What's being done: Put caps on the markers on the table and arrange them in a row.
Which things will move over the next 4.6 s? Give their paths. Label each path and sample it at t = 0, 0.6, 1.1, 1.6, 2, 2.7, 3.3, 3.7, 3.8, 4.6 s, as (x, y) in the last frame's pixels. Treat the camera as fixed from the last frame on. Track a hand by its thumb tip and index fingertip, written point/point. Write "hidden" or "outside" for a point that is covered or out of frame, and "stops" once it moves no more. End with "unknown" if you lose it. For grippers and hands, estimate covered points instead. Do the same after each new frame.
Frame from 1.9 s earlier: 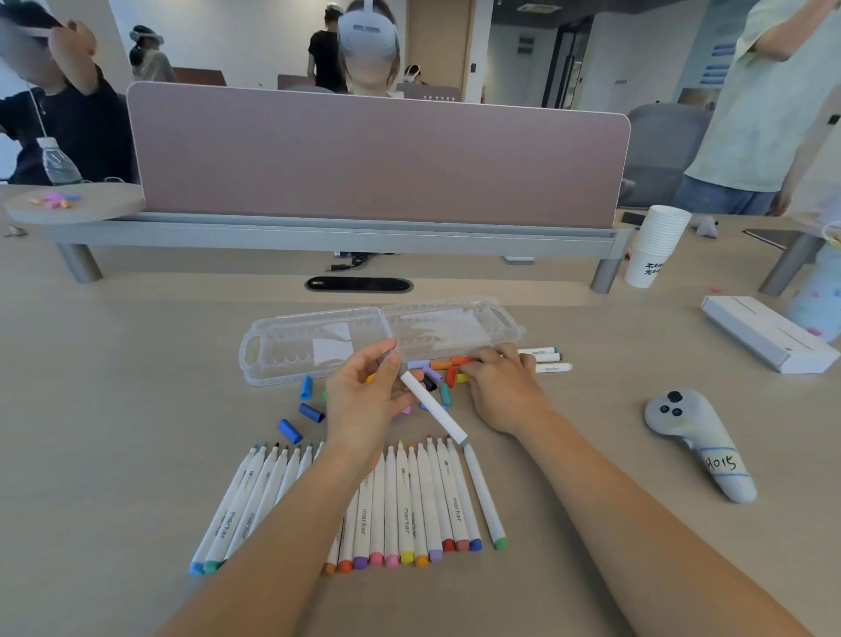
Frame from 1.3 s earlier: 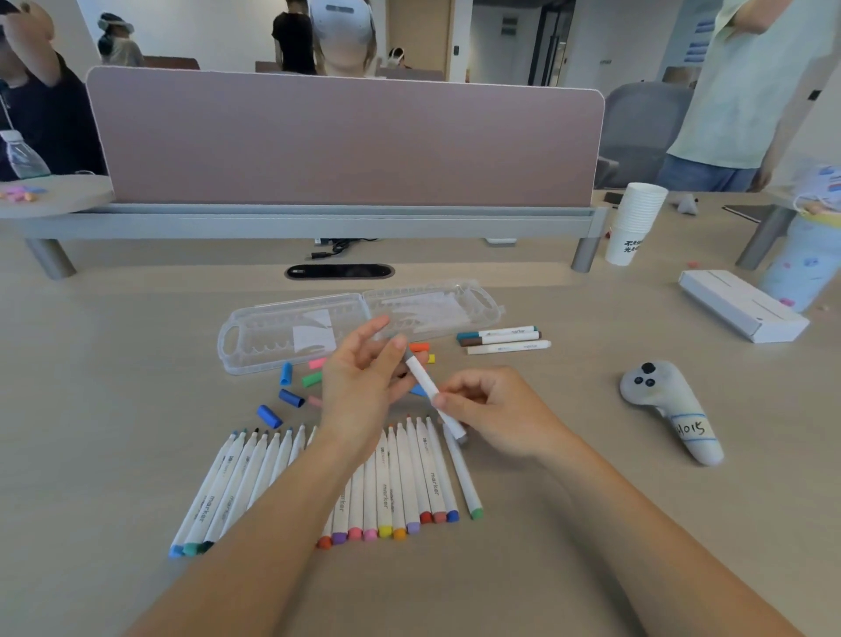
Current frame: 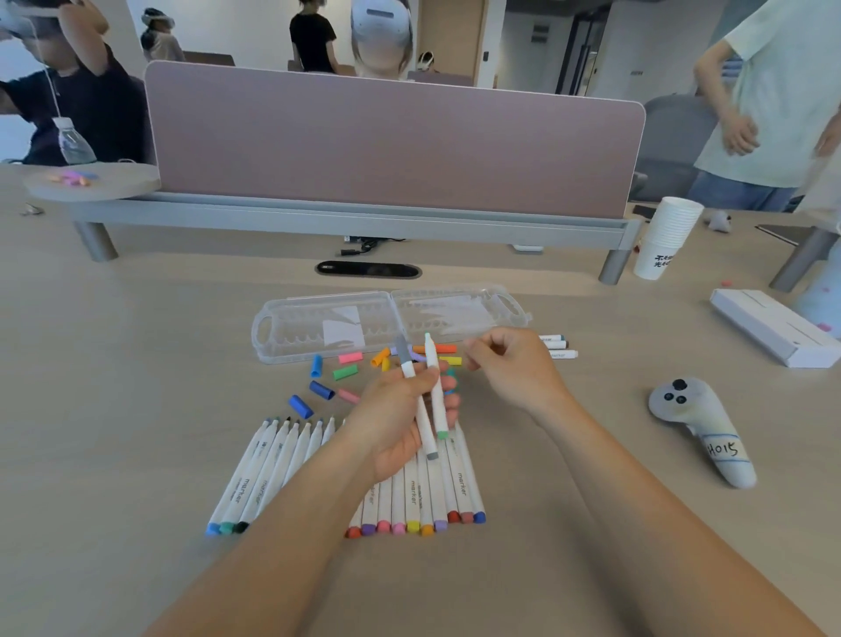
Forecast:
white marker with gray cap: (418, 401) (294, 392) (393, 382) (452, 397) (456, 401) (443, 396) (420, 431) (352, 418) (312, 415) (185, 425)
white marker with green end: (436, 387) (315, 378) (411, 381) (474, 400) (472, 409) (445, 377) (424, 418) (360, 402) (321, 398) (207, 418)
green marker cap: (344, 372) (410, 356) (472, 341) (523, 372) (510, 386) (433, 327) (409, 367) (326, 354) (280, 353) (140, 379)
white marker with blue end: (470, 475) (470, 475) (470, 475) (470, 475) (470, 475) (470, 475) (468, 412) (366, 382) (324, 379) (208, 400)
left hand: (437, 371)/(451, 371) (309, 351)/(329, 352) (416, 351)/(436, 364) (482, 397)/(495, 410) (487, 397)/(471, 436) (451, 341)/(464, 351) (435, 374)/(454, 380) (357, 358)/(381, 358) (315, 355)/(335, 354) (194, 378)/(218, 370)
right hand: (470, 341)/(469, 365) (351, 368)/(350, 375) (479, 341)/(471, 331) (504, 378)/(500, 374) (492, 390)/(484, 393) (489, 413)/(494, 426) (466, 406)/(479, 414) (413, 363)/(411, 382) (375, 374)/(368, 379) (286, 393)/(305, 395)

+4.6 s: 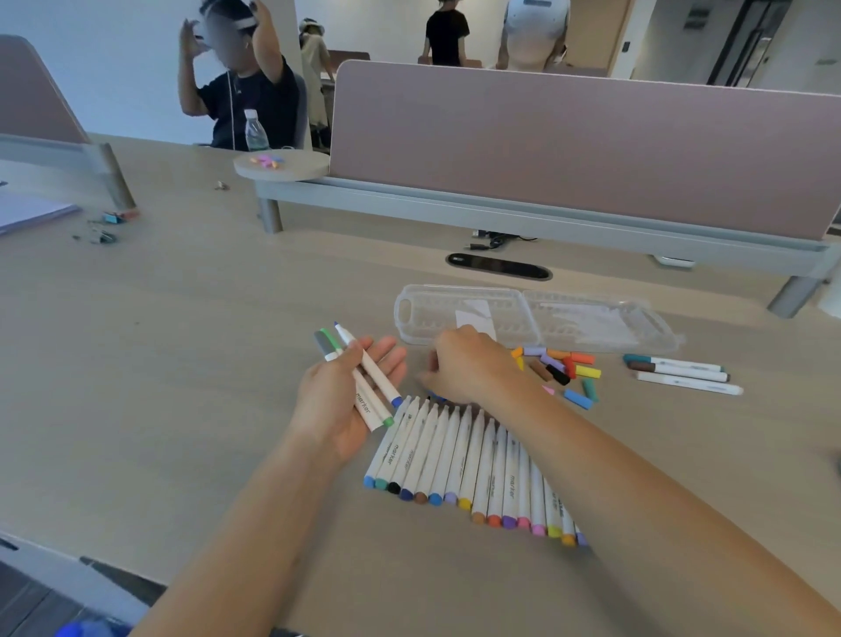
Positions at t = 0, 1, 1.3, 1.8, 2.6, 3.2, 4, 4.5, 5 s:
white marker with gray cap: (351, 385) (606, 425) (609, 429) (613, 427) (548, 381) (676, 433) (712, 402) (697, 405) (700, 405)
white marker with green end: (360, 382) (614, 415) (622, 421) (625, 417) (547, 374) (675, 420) (714, 396) (693, 397) (700, 396)
green marker cap: (330, 339) (626, 380) (636, 391) (636, 383) (505, 324) hidden hidden hidden hidden
white marker with blue end: (369, 366) (630, 436) (632, 446) (630, 446) (560, 364) (677, 407) (718, 389) (692, 389) (691, 387)
blue marker cap: hidden (681, 384) (688, 396) (679, 387) (517, 314) (601, 386) (664, 388) (660, 385) (655, 382)
left hand: (363, 346)/(380, 341) (647, 402)/(666, 432) (653, 415)/(673, 448) (660, 406)/(677, 432) (545, 331)/(553, 323) (645, 401)/(642, 385) (682, 400)/(674, 379) (681, 398)/(659, 354) (559, 365)/(560, 370)
right hand: (426, 373)/(441, 378) (678, 375)/(678, 385) (683, 379)/(685, 395) (666, 379)/(660, 405) (577, 400)/(581, 402) (718, 425)/(725, 424) (758, 393)/(752, 390) (742, 390)/(717, 379) (682, 408)/(666, 399)

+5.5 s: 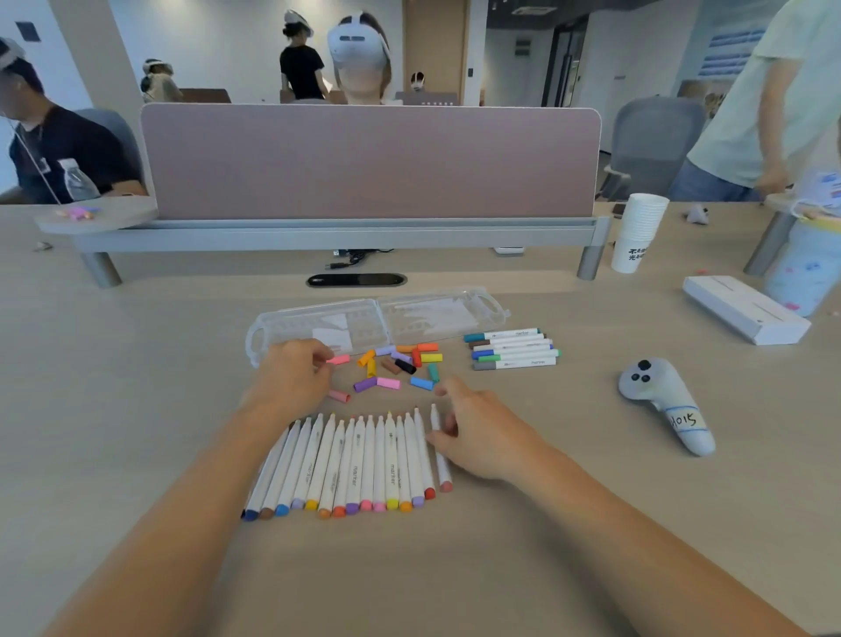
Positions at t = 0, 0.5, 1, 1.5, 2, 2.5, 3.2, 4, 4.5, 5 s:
white marker with salmon end: (440, 448) (459, 399) (468, 394) (462, 398) (465, 398) (484, 398) (433, 416) (469, 409) (516, 370) (489, 373)
salmon marker cap: (338, 395) (338, 395) (338, 395) (338, 395) (338, 395) (365, 400) (412, 408) (444, 395) (512, 329) (480, 343)
white marker with red end: (424, 454) (424, 454) (424, 454) (424, 454) (424, 454) (424, 454) (424, 454) (456, 422) (490, 381) (466, 396)
red marker cap: (417, 359) (417, 359) (417, 359) (417, 359) (417, 359) (417, 359) (417, 359) (417, 359) (407, 359) (394, 359)
left hand: (320, 362)/(329, 355) (372, 364)/(385, 366) (419, 362)/(426, 362) (358, 347)/(381, 337) (326, 346)/(342, 343) (361, 372)/(371, 368) (410, 406)/(416, 398) (419, 350)/(422, 347) (414, 352)/(421, 337) (394, 354)/(400, 340)
right hand: (427, 431)/(429, 393) (456, 390)/(437, 393) (465, 383)/(464, 386) (460, 388)/(441, 390) (462, 385)/(442, 387) (465, 377)/(455, 390) (421, 410)/(426, 440) (459, 430)/(471, 430) (488, 381)/(483, 385) (449, 380)/(464, 390)

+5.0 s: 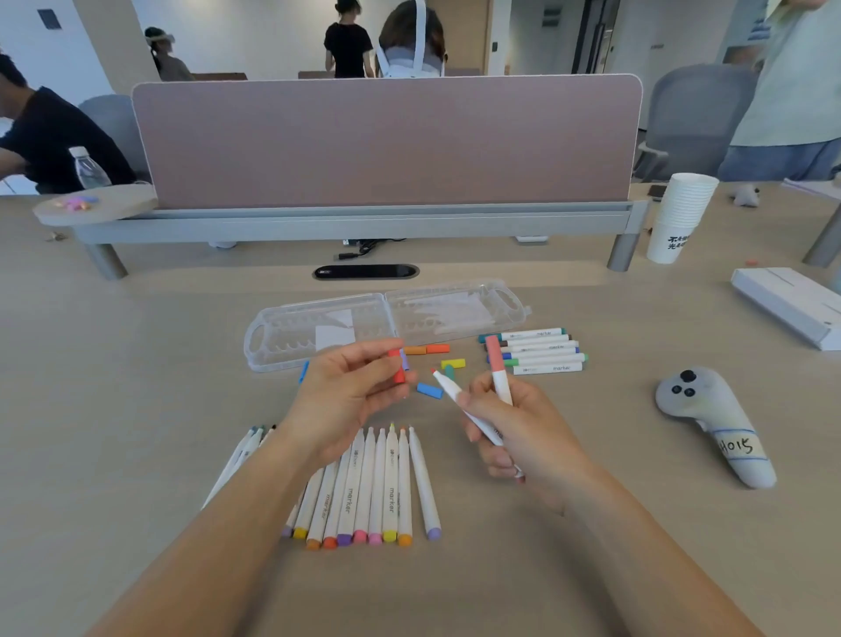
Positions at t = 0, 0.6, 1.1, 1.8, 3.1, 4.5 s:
white marker with salmon end: (503, 391) (489, 410) (487, 395) (454, 458) (498, 431) (474, 428)
salmon marker cap: (494, 353) (472, 373) (476, 357) (428, 445) (480, 375) (452, 409)
white marker with red end: (476, 418) (459, 441) (466, 395) (441, 463) (484, 433) hidden
red marker cap: (397, 368) (421, 415) (448, 364) (409, 438) (466, 377) (427, 397)
white marker with lavender end: (424, 483) (424, 483) (424, 483) (422, 494) (449, 435) (447, 429)
lavender marker cap: (406, 363) (406, 363) (406, 363) (406, 363) (372, 410) (429, 417)
left hand: (396, 363)/(404, 346) (416, 414)/(426, 404) (402, 365)/(408, 351) (372, 348)/(377, 341) (374, 403)/(374, 395) (421, 406)/(427, 401)
right hand: (457, 394)/(474, 409) (438, 426)/(444, 435) (450, 397)/(453, 403) (411, 469)/(439, 479) (450, 422)/(453, 438) (435, 419)/(445, 440)

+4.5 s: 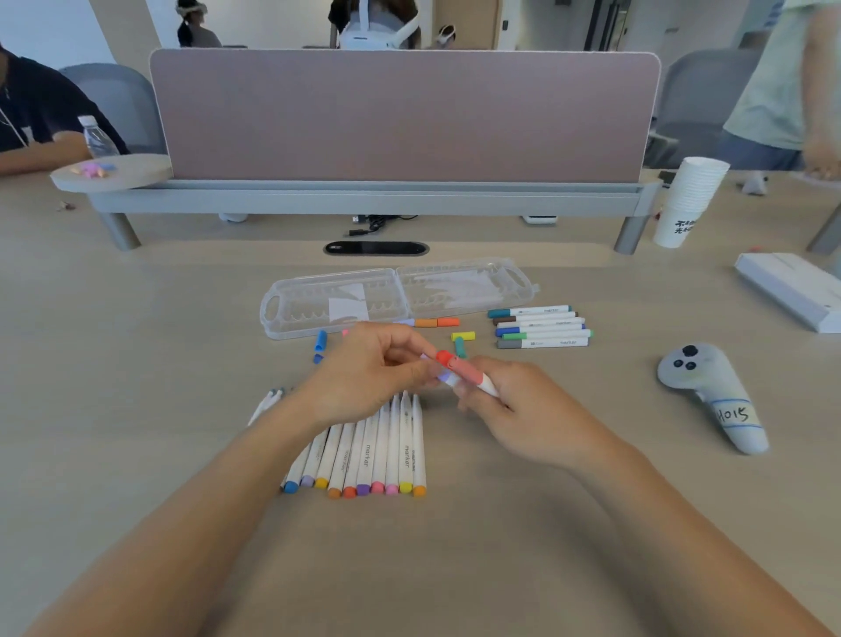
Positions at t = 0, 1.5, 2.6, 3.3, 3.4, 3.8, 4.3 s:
white marker with salmon end: (490, 387) hidden (565, 356) stops
salmon marker cap: (468, 372) hidden (519, 363) stops
red marker cap: (445, 359) (517, 351) stops
white marker with lavender end: (464, 389) hidden (560, 340) stops
lavender marker cap: (447, 377) hidden (516, 348) stops
white marker with orange end: (418, 447) (418, 447) (418, 447) (481, 412) (486, 405) (470, 402) (463, 421)
orange marker cap: hidden hidden hidden hidden hidden (432, 308) (442, 332)
left hand: (439, 368)/(444, 363) (539, 358)/(536, 347) (385, 335)/(397, 329) (368, 324)/(374, 321) (374, 323)/(379, 313) (426, 316)/(434, 300) (441, 336)/(447, 323)
right hand: (452, 380)/(460, 400) (538, 364)/(538, 334) (446, 400)/(432, 399) (463, 397)/(474, 375) (470, 386)/(474, 370) (463, 382)/(462, 393) (449, 405)/(454, 413)

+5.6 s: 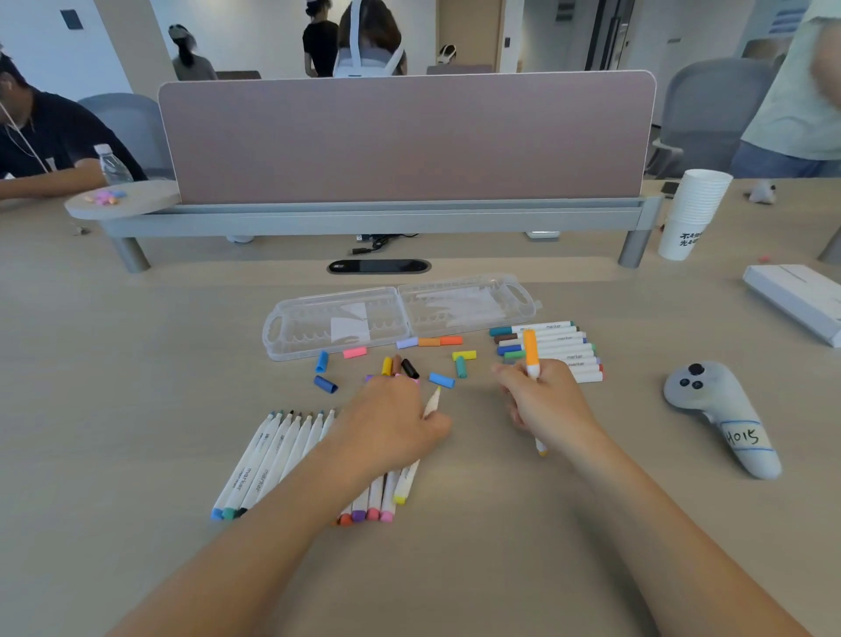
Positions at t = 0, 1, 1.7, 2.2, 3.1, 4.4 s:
white marker with orange end: (536, 391) (537, 388) (518, 395) (451, 400) (426, 371) (458, 357)
orange marker cap: (531, 348) (526, 347) (507, 355) (438, 374) (409, 353) (470, 304)
white marker with yellow end: (417, 447) (428, 390) (442, 405) (363, 357) (335, 371) (384, 362)
yellow marker cap: (464, 355) (498, 376) (473, 391) (381, 340) (337, 325) (398, 327)
white marker with pink end: (390, 495) (390, 495) (390, 495) (390, 495) (337, 373) (395, 367)
pink marker cap: (406, 383) (406, 383) (406, 383) (406, 383) (405, 385) (425, 325)
left hand: (429, 408)/(402, 425) (424, 382)/(423, 397) (439, 401)/(440, 412) (370, 352)/(370, 376) (350, 334)/(370, 359) (408, 347)/(424, 375)
right hand: (495, 367)/(513, 397) (495, 366)/(489, 369) (468, 372)/(474, 392) (405, 385)/(416, 405) (399, 361)/(403, 387) (436, 303)/(417, 316)

